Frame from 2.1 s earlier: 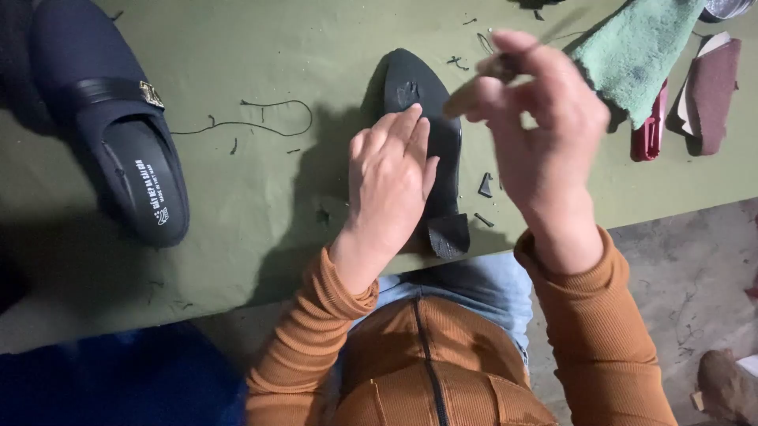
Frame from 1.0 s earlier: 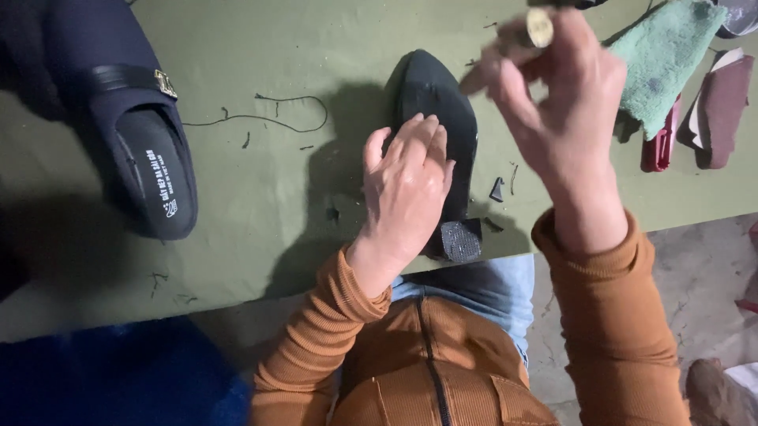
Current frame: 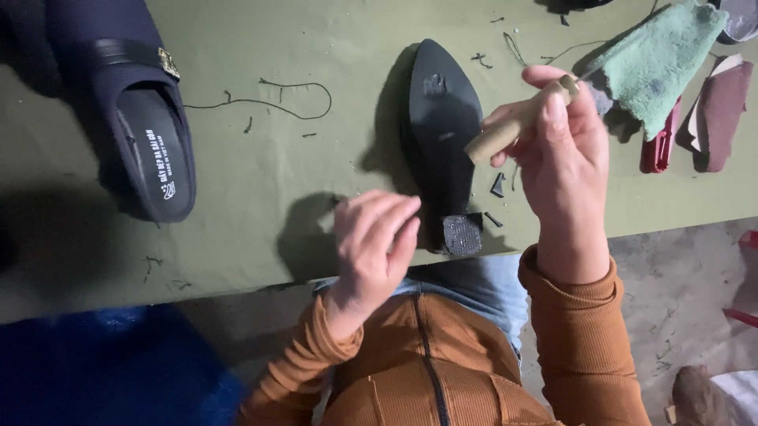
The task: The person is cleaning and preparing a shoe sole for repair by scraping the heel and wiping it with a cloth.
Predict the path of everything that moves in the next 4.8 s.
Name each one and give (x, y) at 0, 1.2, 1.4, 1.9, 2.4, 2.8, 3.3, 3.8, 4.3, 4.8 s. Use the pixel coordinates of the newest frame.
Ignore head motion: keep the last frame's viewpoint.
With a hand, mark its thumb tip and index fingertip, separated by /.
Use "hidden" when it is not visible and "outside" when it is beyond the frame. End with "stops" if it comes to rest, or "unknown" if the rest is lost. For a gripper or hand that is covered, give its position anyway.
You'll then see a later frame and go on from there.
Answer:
wooden-handled awl: (551, 99) (479, 105) (497, 114) (582, 139) (606, 157) (631, 133) (637, 112) (606, 73) (619, 57) (590, 37)
left hand: (412, 220)/(416, 202) (463, 253)/(441, 214) (446, 248)/(427, 210) (394, 222)/(405, 197) (443, 132)/(460, 152) (473, 144)/(468, 117) (462, 156)/(465, 124) (439, 163)/(463, 120) (442, 119)/(448, 72) (428, 119)/(427, 102)
right hand: (556, 100)/(527, 77) (452, 116)/(474, 89) (472, 124)/(494, 96) (563, 133)/(590, 125) (589, 154)/(606, 145) (614, 135)/(630, 122) (617, 116)/(632, 99) (581, 73)/(596, 58) (597, 57)/(606, 42) (575, 37)/(581, 19)

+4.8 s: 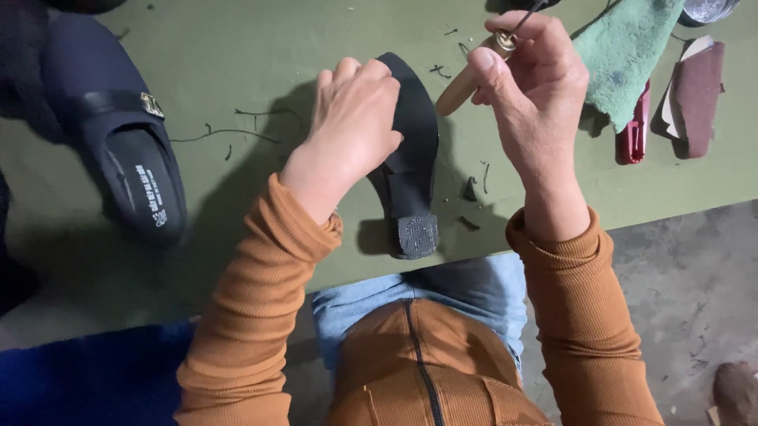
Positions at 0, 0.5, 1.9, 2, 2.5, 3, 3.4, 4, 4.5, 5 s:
black block-heeled shoe: (405, 154) (394, 153) (399, 156) (399, 156) (406, 158) (391, 161) (400, 158) stops
wooden-handled awl: (499, 46) (453, 70) (522, 69) (538, 88) (538, 149) (520, 117) (450, 87) (380, 50) (388, 29) (414, 110)
left hand: (387, 132)/(383, 116) (383, 164)/(356, 115) (372, 196)/(372, 164) (398, 244)/(365, 193) (437, 250)/(401, 211) (383, 253)/(355, 212) (411, 249)/(384, 217) (406, 261)/(384, 218) (408, 251)/(385, 218) (412, 255)/(390, 217)
right hand: (479, 49)/(492, 29) (433, 80)/(449, 54) (498, 85)/(521, 39) (512, 102)/(539, 64) (508, 149)/(535, 134) (504, 123)/(512, 104) (431, 93)/(442, 74) (356, 60)/(378, 29) (384, 33)/(380, 22) (397, 113)/(402, 94)

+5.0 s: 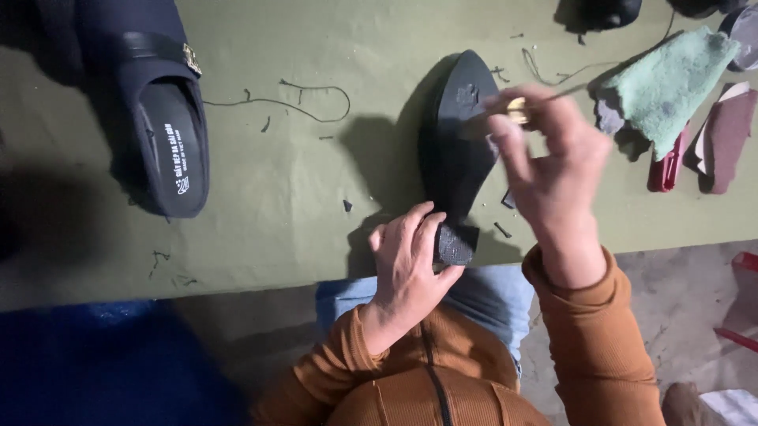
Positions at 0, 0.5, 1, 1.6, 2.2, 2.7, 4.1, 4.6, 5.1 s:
black block-heeled shoe: (461, 156) (463, 158) (460, 159) (468, 159) (462, 161) (471, 154) (468, 145) (474, 152) (478, 147)
wooden-handled awl: (514, 111) (656, 132) (645, 77) (601, 112) (513, 114) (606, 75) (534, 80) (603, 97) (657, 106)
left hand: (454, 257)/(441, 216) (449, 255)/(426, 215) (442, 260)/(422, 213) (468, 255)/(447, 219) (454, 265)/(448, 221) (461, 259)/(456, 217) (461, 251)/(452, 206) (454, 182)/(464, 134) (463, 128)/(481, 139)
right hand: (495, 111)/(504, 92) (639, 133)/(643, 106) (637, 76)/(642, 53) (585, 116)/(595, 85) (490, 123)/(499, 100) (577, 79)/(603, 43) (505, 80)/(516, 70) (580, 93)/(590, 91) (638, 103)/(646, 113)

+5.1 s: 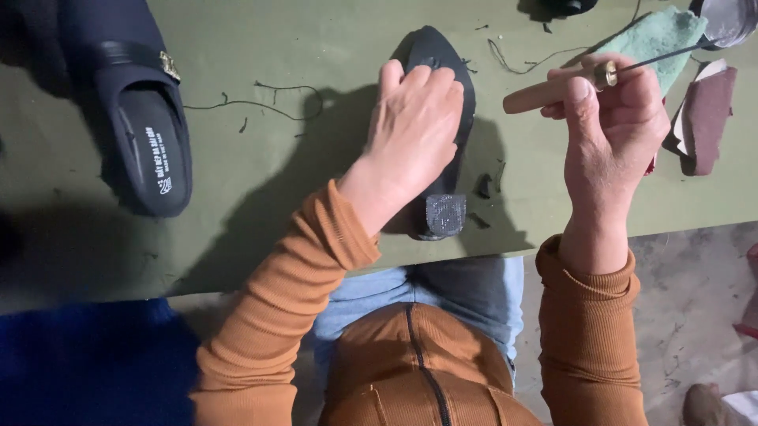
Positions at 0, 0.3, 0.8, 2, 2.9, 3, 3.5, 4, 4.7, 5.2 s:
wooden-handled awl: (597, 77) (607, 82) (600, 76) (419, 11) (483, 58) (500, 45) (481, 2) (507, 81) (624, 130) (639, 143)
left hand: (425, 115)/(441, 124) (463, 110)/(464, 74) (455, 126)/(457, 78) (441, 240)/(420, 196) (444, 238)/(422, 199) (439, 240)/(423, 200) (439, 243)/(423, 201) (440, 243)/(424, 201) (424, 195)/(413, 125) (433, 123)/(454, 123)
right hand: (578, 75)/(588, 85) (589, 78)/(597, 79) (581, 72)/(587, 71) (419, 22)/(416, 18) (457, 66)/(478, 59) (473, 47)/(490, 31) outside/(464, 11) (490, 77)/(498, 69) (618, 120)/(606, 113) (631, 136)/(619, 130)

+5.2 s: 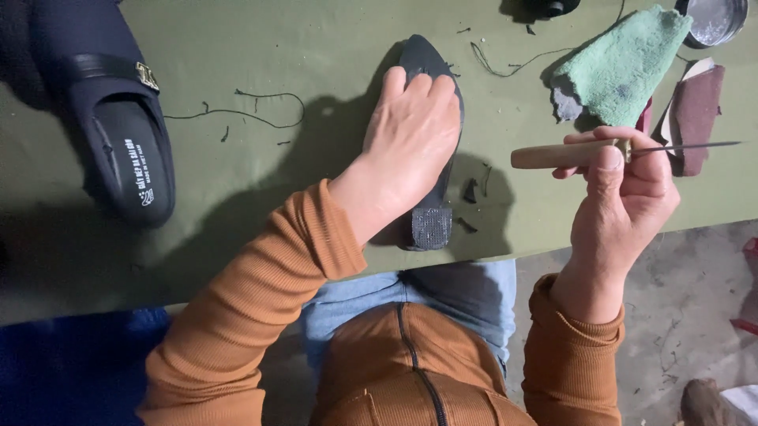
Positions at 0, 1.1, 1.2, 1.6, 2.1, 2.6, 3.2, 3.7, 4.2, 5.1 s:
black block-heeled shoe: (426, 142) (425, 143) (425, 146) (416, 155) (413, 149) (420, 147) (421, 145) (404, 141) (424, 143) (422, 140)
wooden-handled awl: (616, 150) (584, 121) (580, 106) (509, 48) (408, 57) (531, 66) (608, 125) (556, 56) (596, 28) outside
left hand: (415, 129)/(435, 129) (437, 129)/(445, 126) (442, 162)/(444, 124) (401, 142)/(411, 103) (426, 268)/(389, 215) (429, 258)/(392, 209) (416, 244)/(388, 205) (394, 245)/(376, 201) (420, 240)/(399, 207) (410, 134)/(421, 123)
right hand: (607, 144)/(597, 136) (575, 113)/(566, 106) (571, 95)/(565, 84) (490, 46)/(491, 40) (388, 64)/(396, 47) (521, 59)/(507, 41) (604, 119)/(592, 102) (549, 54)/(554, 23) (590, 26)/(580, 8) (462, 8)/outside

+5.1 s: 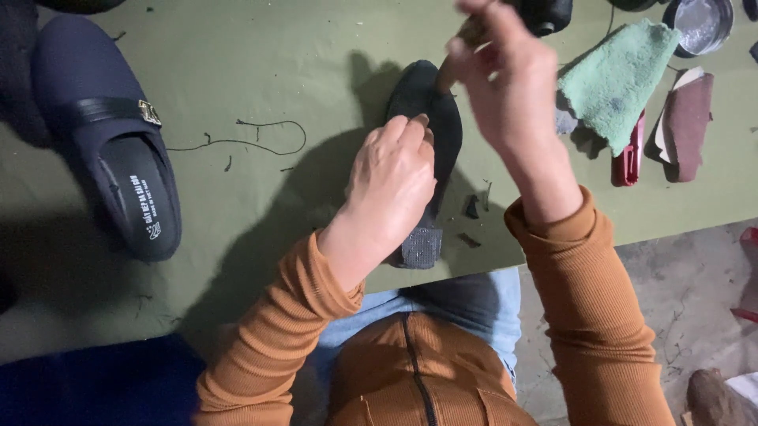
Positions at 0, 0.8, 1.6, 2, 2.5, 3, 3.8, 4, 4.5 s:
black block-heeled shoe: (424, 163) (420, 164) (413, 171) (412, 173) (412, 173) (417, 173) stops
wooden-handled awl: (471, 31) (525, 85) (474, 30) (478, 100) (530, 101) (481, 121) (464, 57) (450, 49) (524, 156)
left hand: (412, 157)/(422, 146) (421, 155)/(412, 124) (420, 153)/(405, 153) (337, 177)/(354, 151) (347, 227)/(348, 199) (376, 175)/(370, 134) (397, 169)/(410, 154) (410, 163)/(411, 162) (380, 164)/(411, 145)
right hand: (458, 41)/(459, 18) (518, 86)/(519, 60) (477, 23)/(460, 37) (444, 119)/(465, 72) (518, 87)/(517, 78) (467, 117)/(477, 110) (459, 36)/(460, 56) (442, 26)/(439, 50) (510, 156)/(518, 137)

